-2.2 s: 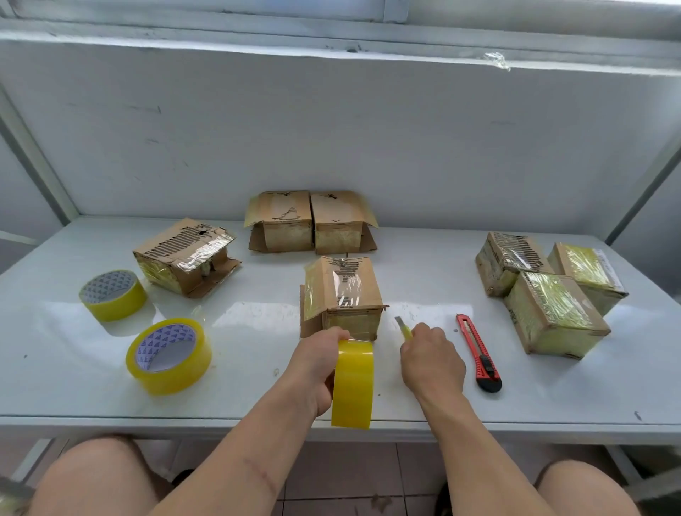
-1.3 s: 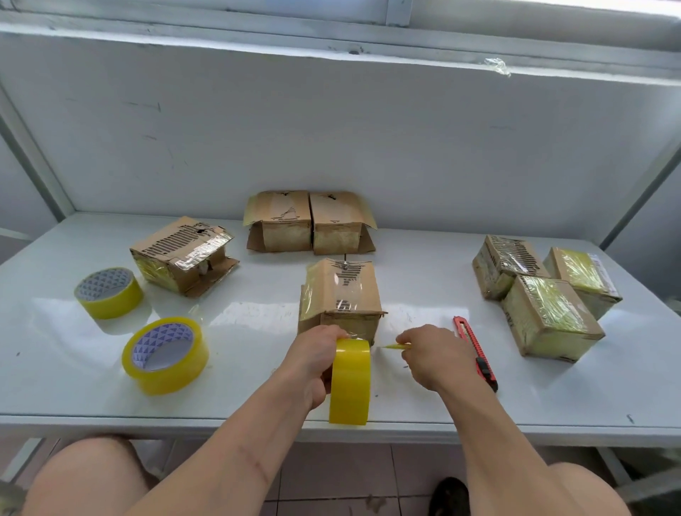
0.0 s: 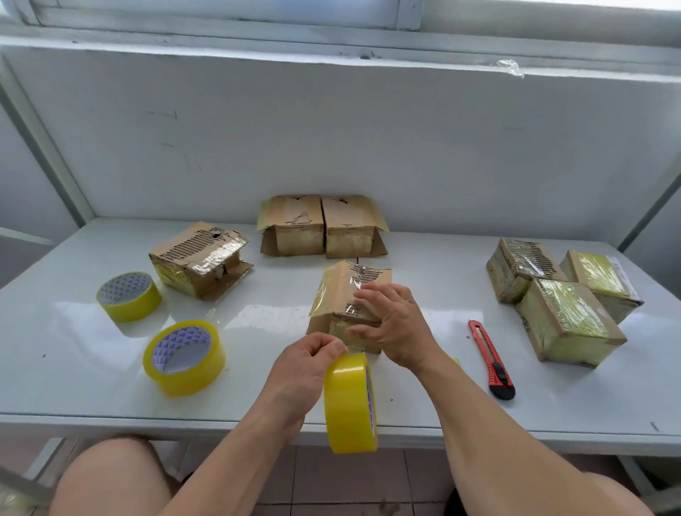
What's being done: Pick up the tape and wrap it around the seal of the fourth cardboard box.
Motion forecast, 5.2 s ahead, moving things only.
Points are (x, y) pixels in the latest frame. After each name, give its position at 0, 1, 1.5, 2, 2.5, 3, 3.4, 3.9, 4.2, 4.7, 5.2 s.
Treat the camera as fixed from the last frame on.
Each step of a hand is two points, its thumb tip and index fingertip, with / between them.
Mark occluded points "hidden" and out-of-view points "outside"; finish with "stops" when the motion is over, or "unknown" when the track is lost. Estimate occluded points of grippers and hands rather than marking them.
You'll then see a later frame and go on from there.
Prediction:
yellow tape roll: (350, 403) (369, 315) (368, 302) (362, 301) (364, 304) (362, 303) (361, 309) (361, 358) (361, 369) (361, 368) (360, 374)
small cardboard box: (350, 304) (353, 286) (349, 289) (344, 287) (344, 284) (344, 281) (342, 292) (351, 300) (353, 303) (352, 303) (357, 306)
left hand: (338, 338)/(348, 351) (368, 241)/(368, 249) (360, 256)/(355, 263) (348, 268)/(346, 269) (362, 255)/(362, 269) (382, 250)/(359, 275) (391, 265)/(364, 271) (391, 271)/(363, 271) (391, 270)/(362, 274) (396, 290)/(370, 280) (397, 319)/(372, 296)
right hand: (348, 325)/(356, 294) (362, 281)/(361, 294) (352, 270)/(359, 282) (347, 264)/(355, 277) (350, 265)/(356, 279) (348, 264)/(354, 278) (357, 271)/(356, 287) (355, 318)/(358, 337) (359, 330)/(361, 349) (358, 335)/(357, 351) (343, 347)/(350, 355)

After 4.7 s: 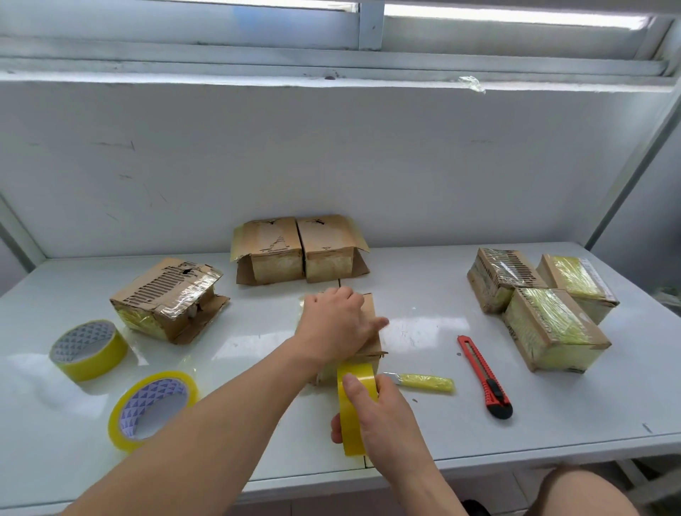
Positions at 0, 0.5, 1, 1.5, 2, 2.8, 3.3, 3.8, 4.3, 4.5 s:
yellow tape roll: (355, 409) (355, 417) (376, 438) (380, 422) (365, 418) (352, 401) (355, 405) (356, 389) (347, 424) (346, 427)
small cardboard box: (340, 340) (347, 344) (359, 356) (359, 346) (349, 342) (344, 336) (346, 337) (332, 341) (327, 351) (325, 351)
left hand: (383, 315)/(355, 306) (387, 347)/(359, 323) (398, 331)/(358, 332) (399, 306)/(356, 324) (385, 284)/(336, 294) (390, 328)/(357, 295) (380, 298)/(351, 302) (366, 287)/(336, 293) (348, 294)/(324, 307) (344, 290)/(323, 307)
right hand: (349, 372)/(350, 388) (335, 390)/(343, 395) (360, 390)/(361, 409) (359, 375)/(364, 395) (352, 377)/(355, 392) (339, 368)/(338, 372) (343, 371)/(340, 375) (344, 352)/(341, 367) (334, 385)/(336, 403) (330, 388)/(334, 408)

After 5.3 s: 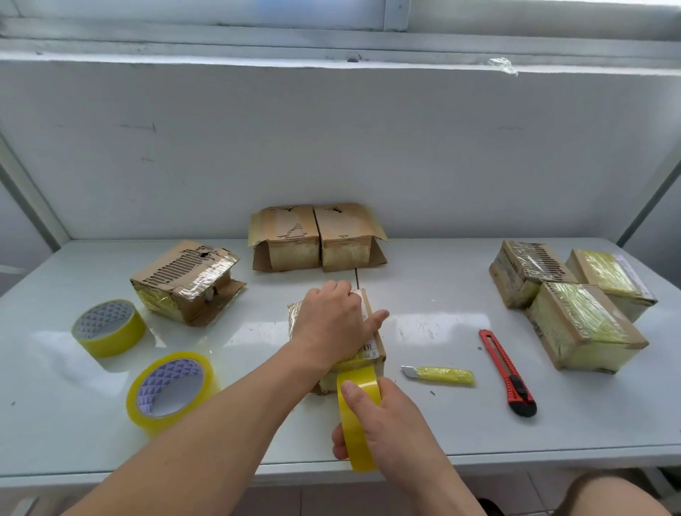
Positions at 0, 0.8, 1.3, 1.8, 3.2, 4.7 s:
yellow tape roll: (360, 418) (366, 437) (373, 452) (361, 413) (356, 383) (365, 419)
small cardboard box: (338, 343) (348, 343) (350, 344) (341, 346) (341, 326) (335, 344)
left hand: (385, 306)/(349, 303) (394, 331)/(360, 327) (394, 318)/(364, 331) (381, 283)/(339, 314) (384, 291)/(347, 286) (361, 286)/(344, 284)
right hand: (345, 379)/(348, 395) (351, 393)/(348, 409) (350, 397)/(353, 423) (346, 379)/(347, 395) (346, 340)/(347, 359) (351, 367)/(353, 393)

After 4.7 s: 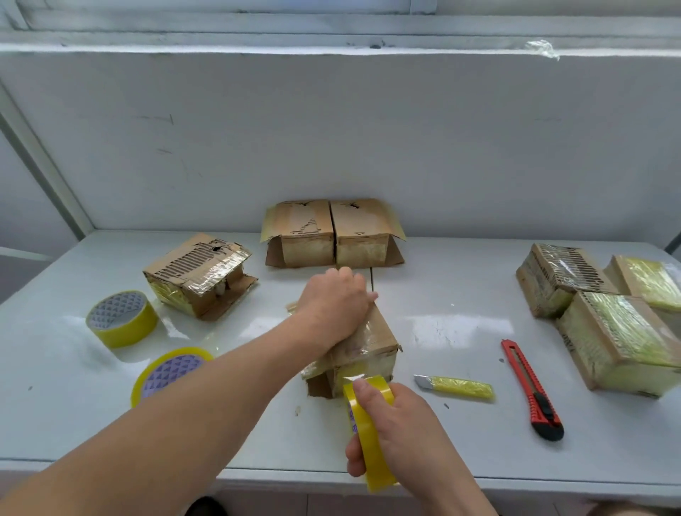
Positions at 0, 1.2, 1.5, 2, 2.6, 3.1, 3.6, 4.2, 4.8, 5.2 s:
yellow tape roll: (370, 433) (352, 430) (350, 418) (348, 429) (343, 432) (324, 400) (326, 402) (325, 399) (319, 400) (320, 406)
small cardboard box: (347, 345) (346, 327) (337, 322) (337, 322) (337, 322) (337, 322) (337, 322) (337, 322) (334, 313) (333, 307)
yellow utility knife: (455, 387) (455, 387) (438, 389) (428, 387) (377, 363) (353, 325) (366, 329) (390, 352) (424, 387) (424, 387)
left hand: (374, 288)/(356, 284) (376, 303)/(342, 269) (327, 369)/(330, 388) (342, 376)/(345, 378) (333, 372)/(340, 374) (332, 347)/(340, 348) (320, 344)/(326, 345) (320, 342)/(327, 341) (326, 340)/(338, 336) (315, 336)/(326, 345)
right hand: (357, 376)/(359, 404) (351, 370)/(348, 407) (438, 393)/(432, 370) (441, 393)/(435, 393) (373, 359)/(355, 348) (351, 329)/(339, 319) (365, 328)/(352, 317) (400, 349)/(383, 349) (329, 330)/(323, 320) (332, 314)/(326, 310)

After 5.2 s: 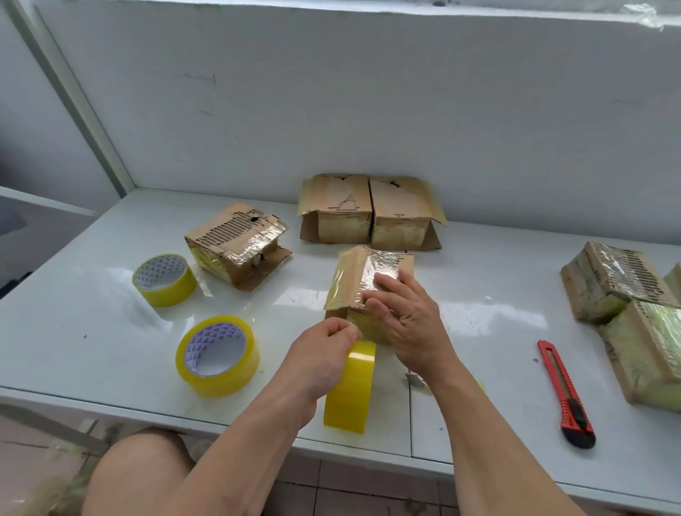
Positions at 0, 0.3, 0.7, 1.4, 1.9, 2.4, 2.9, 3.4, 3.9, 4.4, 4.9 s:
yellow tape roll: (350, 386) (351, 385) (356, 378) (359, 380) (361, 377) (369, 378) (298, 371) (310, 387) stops
small cardboard box: (369, 291) (372, 289) (372, 289) (372, 289) (372, 289) (372, 289) (372, 289) (370, 287) (367, 294) (387, 304) (387, 318)
left hand: (351, 320)/(361, 330) (360, 322)/(372, 330) (363, 321)/(377, 317) (367, 328)/(380, 320) (362, 324)/(368, 329) (363, 321)/(372, 322) (355, 372)/(351, 336) (347, 265)/(361, 280) (349, 263)/(364, 275) (351, 257)/(353, 257) (370, 256)/(366, 272)
right hand: (369, 300)/(361, 293) (374, 330)/(368, 317) (370, 333)/(364, 334) (375, 328)/(367, 334) (368, 337)/(375, 318) (374, 325)/(367, 324) (414, 261)/(406, 265) (378, 232)/(404, 245) (366, 236)/(395, 249) (414, 254)/(395, 274) (387, 290)/(383, 283)

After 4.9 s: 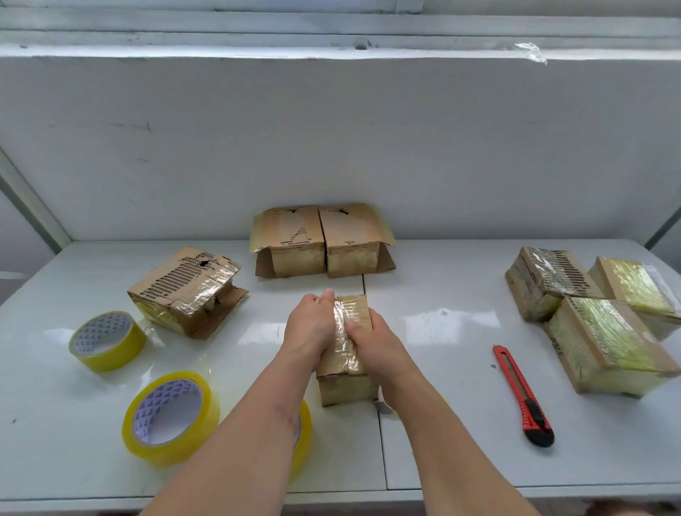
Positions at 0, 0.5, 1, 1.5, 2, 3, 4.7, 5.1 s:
yellow tape roll: (285, 434) (285, 434) (285, 434) (285, 434) (269, 424) (351, 378) (353, 355) (360, 415)
left hand: (326, 287)/(325, 302) (331, 284)/(328, 302) (331, 285)/(326, 303) (268, 361)/(287, 343) (267, 394)/(282, 382) (335, 256)/(338, 268) unknown
right hand: (344, 319)/(341, 312) (354, 340)/(358, 319) (354, 349)/(357, 333) (376, 330)/(380, 325) (374, 375)/(367, 387) (326, 343)/(332, 350) (331, 304)/(332, 328) (351, 370)/(348, 387)

